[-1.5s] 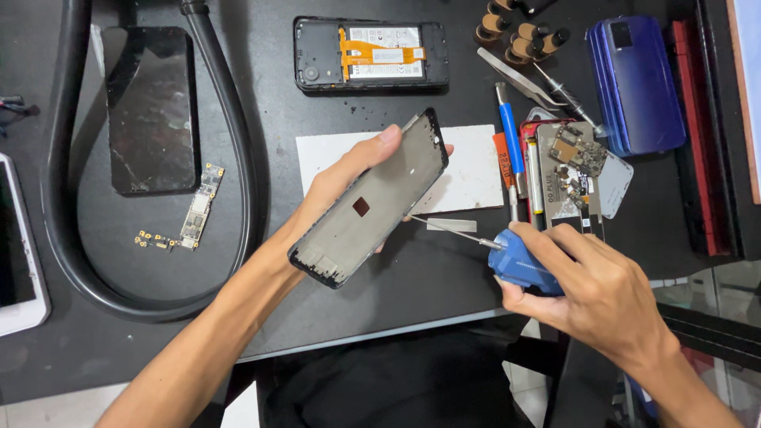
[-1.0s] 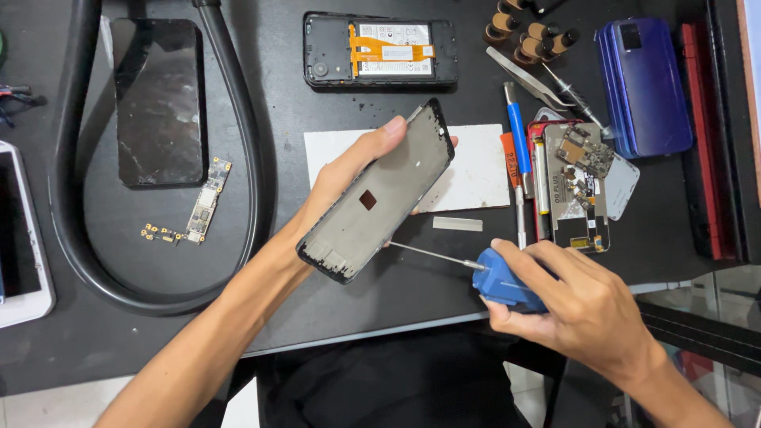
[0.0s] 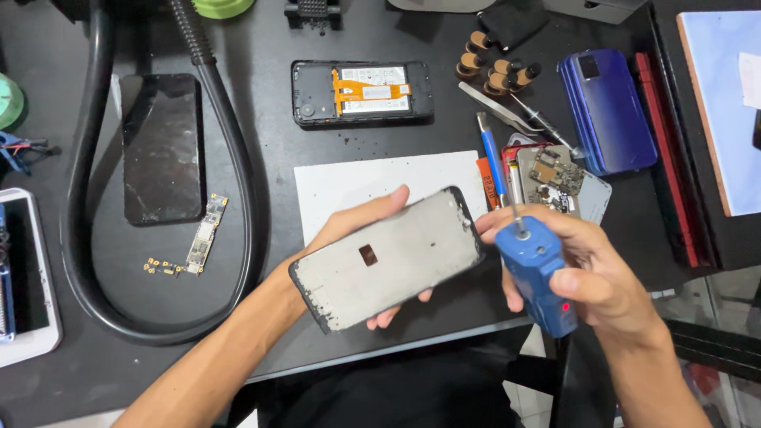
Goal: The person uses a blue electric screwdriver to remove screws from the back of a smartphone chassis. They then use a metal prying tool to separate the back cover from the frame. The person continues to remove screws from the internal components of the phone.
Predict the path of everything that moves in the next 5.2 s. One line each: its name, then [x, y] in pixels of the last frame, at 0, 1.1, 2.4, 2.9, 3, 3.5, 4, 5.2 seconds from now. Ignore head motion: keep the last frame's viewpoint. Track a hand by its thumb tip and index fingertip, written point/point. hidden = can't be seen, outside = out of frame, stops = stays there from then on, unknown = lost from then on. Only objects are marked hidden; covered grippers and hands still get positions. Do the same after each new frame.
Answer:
phone screen panel with grey metal backing: [388, 259] [511, 220] [550, 202] stops
blue electric screwdriver: [537, 273] [661, 235] hidden [648, 126] stops
black phone chassis with battery and orange cable: [363, 93] [363, 93] [363, 93] [363, 93] [362, 89] [364, 92] [372, 119] [435, 177]
left hand: [395, 189]/[450, 245] [480, 223]/[480, 180] [381, 169]/[379, 159] [402, 198]/[382, 206] [407, 201]/[388, 209] [393, 180]/[375, 190] [346, 166]/[381, 174] [417, 194]/[414, 146]
right hand: [554, 276]/[493, 236] [604, 228]/[648, 197] [564, 90]/[618, 26] [393, 133]/[384, 58] [397, 130]/[387, 58] [401, 133]/[403, 68] [411, 163]/[397, 83] [502, 230]/[560, 168]

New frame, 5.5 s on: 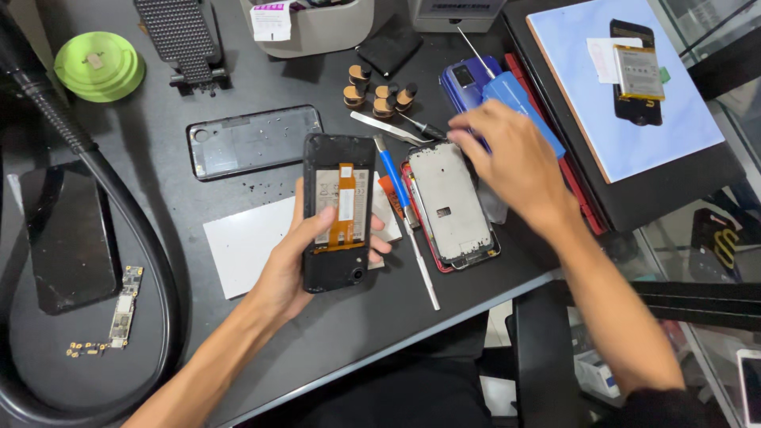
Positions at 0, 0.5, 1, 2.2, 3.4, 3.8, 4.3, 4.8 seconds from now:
black phone chassis with battery and orange cable: [338, 213] [299, 215] [230, 214] [309, 239] [270, 302] [268, 299] [264, 304] [267, 307]
black and silver precision screwdriver: [432, 131] [441, 120] [450, 94] [346, 106] [378, 187] [396, 212] [387, 230] [382, 223]
left hand: [330, 205]/[347, 179] [244, 193]/[338, 182] [259, 217]/[259, 180] [313, 264]/[294, 179] [319, 238]/[323, 230] [325, 247]/[317, 241] stops
right hand: [453, 139]/[458, 124] [454, 132]/[458, 113] [456, 104]/[466, 92] [341, 121]/[336, 96] [376, 200]/[367, 179] [386, 230]/[385, 199] [376, 246]/[369, 222] [373, 236]/[367, 211]

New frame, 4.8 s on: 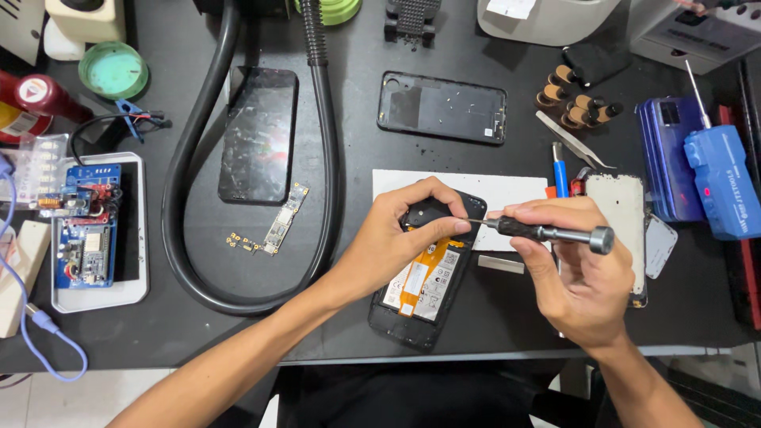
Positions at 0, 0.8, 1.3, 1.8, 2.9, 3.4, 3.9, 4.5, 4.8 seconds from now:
black phone chassis with battery and orange cable: [426, 271] [422, 265] [427, 266] [431, 265] [428, 264] [425, 265] [418, 262] [409, 263] [408, 262]
black and silver precision screwdriver: [542, 232] [489, 219] [445, 205] [444, 203] [437, 194] [432, 198] [435, 202] [424, 203] [420, 198]
left hand: [464, 228]/[456, 223] [401, 178]/[426, 160] [393, 167]/[435, 156] [396, 169]/[438, 162] [389, 165]/[434, 162] [384, 164]/[430, 164] [379, 161]/[422, 163] [368, 161]/[411, 165] [369, 160]/[416, 167]
right hand: [518, 240]/[527, 214] [471, 237]/[524, 210] [440, 227]/[473, 199] [431, 237]/[478, 195] [444, 207]/[468, 185] [441, 215]/[465, 191] [435, 220]/[464, 200] [415, 231]/[443, 215] [419, 220]/[441, 209]

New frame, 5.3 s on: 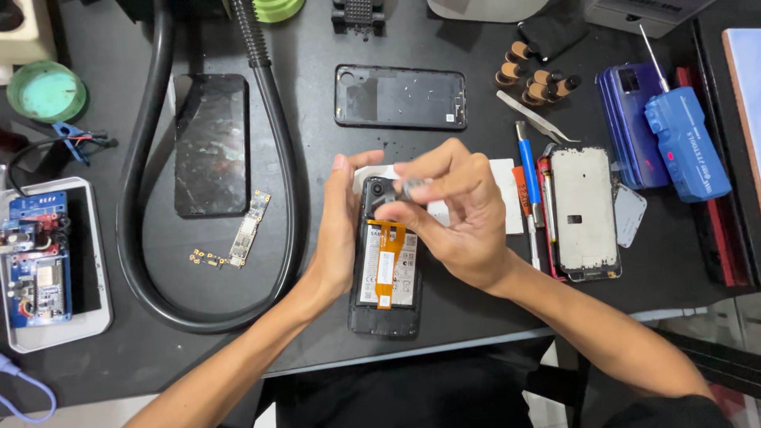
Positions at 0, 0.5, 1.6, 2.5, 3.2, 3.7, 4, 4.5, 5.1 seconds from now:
black phone chassis with battery and orange cable: [388, 257] [398, 258] [377, 258] [395, 263] [397, 267] [399, 270] [398, 270] [397, 267] [399, 263]
black and silver precision screwdriver: [398, 193] [434, 191] [481, 64] [503, 181] [502, 189] [500, 187] [460, 221] [430, 209] [444, 212]
left hand: [335, 159]/[383, 157] [349, 165]/[394, 153] [379, 182]/[374, 152] [431, 226]/[421, 206] [422, 217]/[429, 219] [411, 201]/[429, 191] [366, 174]/[416, 162] [361, 175]/[411, 162] [401, 244]/[391, 146]
right hand: [386, 216]/[420, 188] [454, 205]/[485, 187] [485, 59]/[518, 37] [527, 171]/[573, 152] [525, 186]/[577, 169] [517, 188]/[571, 172] [476, 227]/[507, 213] [433, 230]/[456, 207] [440, 230]/[456, 213]

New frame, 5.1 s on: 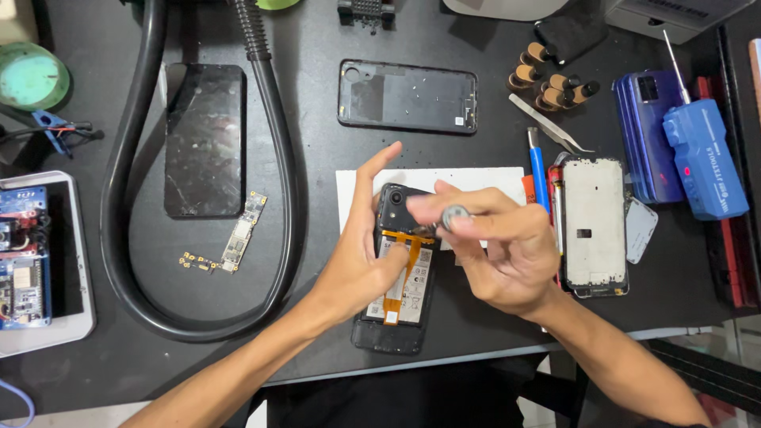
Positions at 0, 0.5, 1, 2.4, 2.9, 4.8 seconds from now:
black phone chassis with battery and orange cable: [398, 270] [398, 267] [399, 267] [432, 200] [444, 196] [423, 206]
black and silver precision screwdriver: [449, 221] [450, 222] [453, 229] hidden hidden [182, 181]
left hand: [401, 250]/[395, 147] [398, 251]/[399, 147] [396, 245]/[398, 150] [365, 209]/[360, 172] [383, 213]/[390, 194] outside
right hand: [443, 239]/[462, 224] [451, 245]/[475, 224] [450, 244]/[484, 232] [449, 258]/[458, 169] [467, 238]/[461, 157] [165, 212]/[173, 185]

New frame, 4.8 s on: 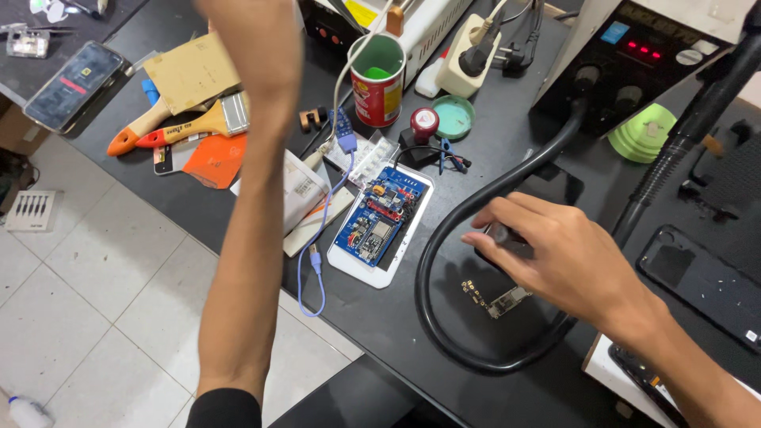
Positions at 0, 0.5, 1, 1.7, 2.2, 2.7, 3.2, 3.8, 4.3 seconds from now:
black and silver precision screwdriver: [493, 231] [683, 309] [684, 398] outside outside outside outside outside [694, 409]
long silver tweezers: hidden [470, 218] [567, 317] [530, 302] [512, 265] [519, 274] [524, 299] stops
slim metal prying tool: outside outside outside outside outside outside outside outside [630, 383]
left hand: outside [414, 139]/[429, 151] [539, 319]/[534, 292] [487, 302]/[516, 269] [483, 274]/[499, 242] [479, 287]/[500, 263] [541, 427]/[593, 401] outside [545, 364]/[552, 346]
right hand: [471, 243]/[479, 226] [659, 325]/[644, 308] [673, 399]/[689, 384] outside outside outside outside outside [682, 408]/[698, 393]

